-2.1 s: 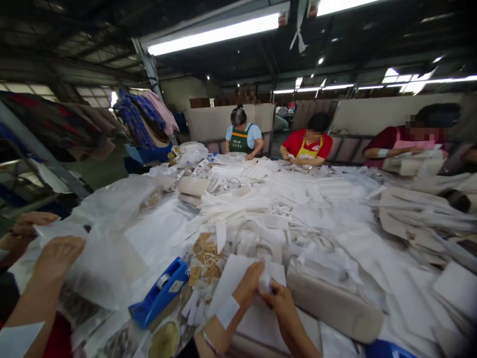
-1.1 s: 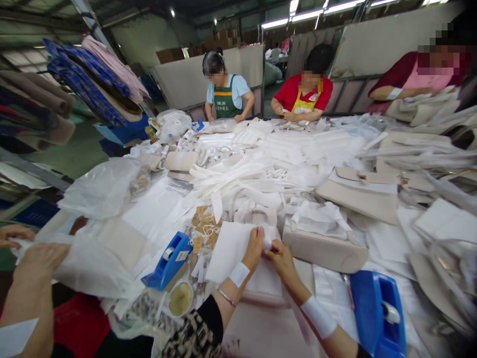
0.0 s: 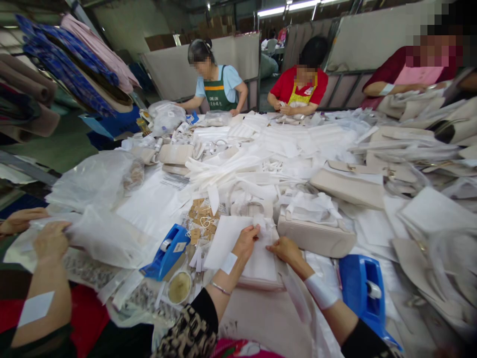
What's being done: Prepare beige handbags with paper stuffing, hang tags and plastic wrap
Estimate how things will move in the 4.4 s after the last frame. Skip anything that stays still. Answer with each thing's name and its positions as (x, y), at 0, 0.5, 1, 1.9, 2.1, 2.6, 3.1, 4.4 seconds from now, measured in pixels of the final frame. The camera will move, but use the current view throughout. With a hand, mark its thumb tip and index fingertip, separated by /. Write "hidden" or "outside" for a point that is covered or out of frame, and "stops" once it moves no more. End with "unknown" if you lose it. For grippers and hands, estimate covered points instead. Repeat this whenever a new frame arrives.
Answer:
small white wrapping strip: (265, 231) (265, 229) (266, 232) (269, 241) (268, 239) (270, 256) (271, 254) (266, 265)
left hand: (261, 225)/(262, 230) (263, 225)/(261, 232) (265, 232)/(265, 232) (267, 235)/(265, 239) (267, 236)/(266, 238) (268, 252)/(270, 254) (272, 260)/(272, 262) unknown
right hand: (268, 249)/(275, 255) (276, 244)/(276, 246) (277, 244)/(278, 247) (305, 293)/(283, 274) (290, 275)/(278, 267) (271, 269)/(270, 273) (271, 264)/(270, 267) (266, 251)/(262, 240)

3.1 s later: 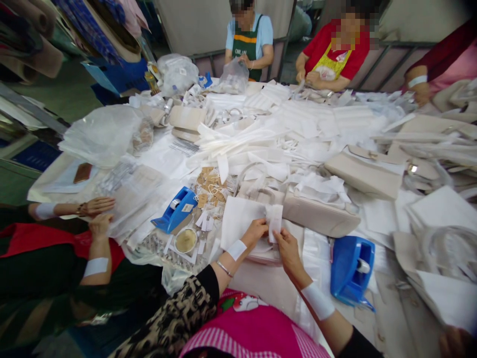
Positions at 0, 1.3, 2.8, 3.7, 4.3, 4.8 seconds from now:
beige handbag with white foam-covered flap: (252, 230) (252, 230) (249, 239) (251, 231) stops
small white wrapping strip: (274, 222) (269, 230) hidden (271, 223) stops
right hand: (273, 230)/(271, 233) (270, 219)/(268, 209) (237, 224)/(243, 221) (298, 231)/(305, 236) (296, 228)/(304, 234) (286, 227)/(288, 231)

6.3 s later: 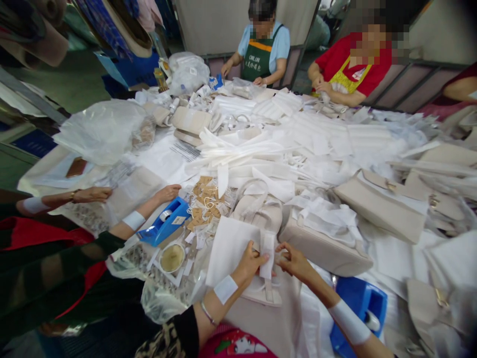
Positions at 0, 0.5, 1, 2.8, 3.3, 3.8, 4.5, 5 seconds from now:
small white wrapping strip: (267, 255) (265, 255) (264, 264) (262, 262) (261, 263) (264, 257) (271, 246) (271, 247)
left hand: (272, 254)/(254, 241) (272, 256)/(261, 248) (268, 255)/(259, 249) (266, 252)/(257, 250) (264, 253)/(258, 249) (267, 251)/(260, 248) (274, 250)/(265, 245) (275, 251)/(266, 244)
right hand: (277, 261)/(278, 254) (273, 252)/(272, 259) (266, 246)/(264, 250) (262, 249)/(256, 250) (263, 256)/(262, 258) (275, 253)/(258, 246) (397, 355)/(389, 351) outside

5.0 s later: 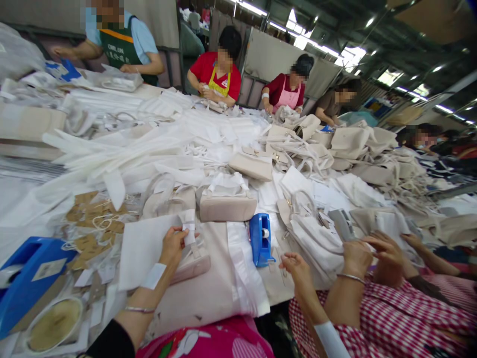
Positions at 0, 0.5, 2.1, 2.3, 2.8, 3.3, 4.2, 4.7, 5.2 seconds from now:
beige handbag with white foam-covered flap: (164, 254) (168, 254) (171, 252) (171, 252) (170, 253) (171, 252) (173, 253) (175, 255) (178, 265)
small white wrapping strip: (189, 229) (190, 232) (191, 231) (190, 232) (189, 232) (188, 232) (190, 234) (196, 237) (196, 237)
beige strap in translucent sleeve: hidden hidden hidden hidden hidden hidden hidden (107, 325) (103, 287)
right hand: (280, 258)/(283, 257) (262, 274)/(266, 284) (201, 234)/(198, 225) (200, 232)/(197, 223) (194, 226)/(194, 221) (194, 224)/(197, 217) (189, 232)/(188, 231) (198, 237)/(200, 237) (211, 239)/(213, 237)

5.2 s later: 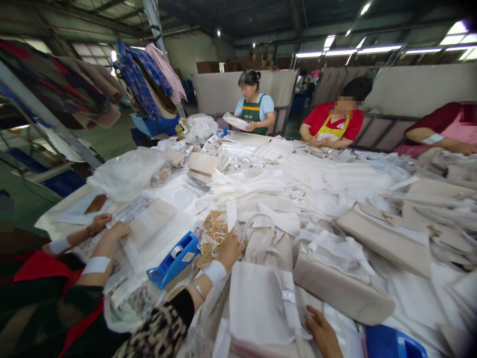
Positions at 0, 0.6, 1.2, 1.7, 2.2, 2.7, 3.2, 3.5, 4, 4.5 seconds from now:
beige strap in translucent sleeve: (216, 298) (227, 261) (250, 224) (222, 267) (260, 332) (235, 350) (231, 335) (211, 325) (227, 303) (231, 300)
left hand: (245, 248)/(243, 245) (234, 220)/(235, 218) (234, 224)/(234, 206) (231, 259)/(235, 234) (248, 276)/(255, 267) (240, 335)/(251, 346) outside (221, 344)/(226, 326) (242, 318)/(246, 303) (238, 330)/(246, 308)
right hand: (308, 314)/(306, 309) (246, 268)/(239, 250) (266, 229)/(265, 223) (263, 247)/(258, 241) (262, 268)/(251, 265) (225, 321)/(212, 298) unknown

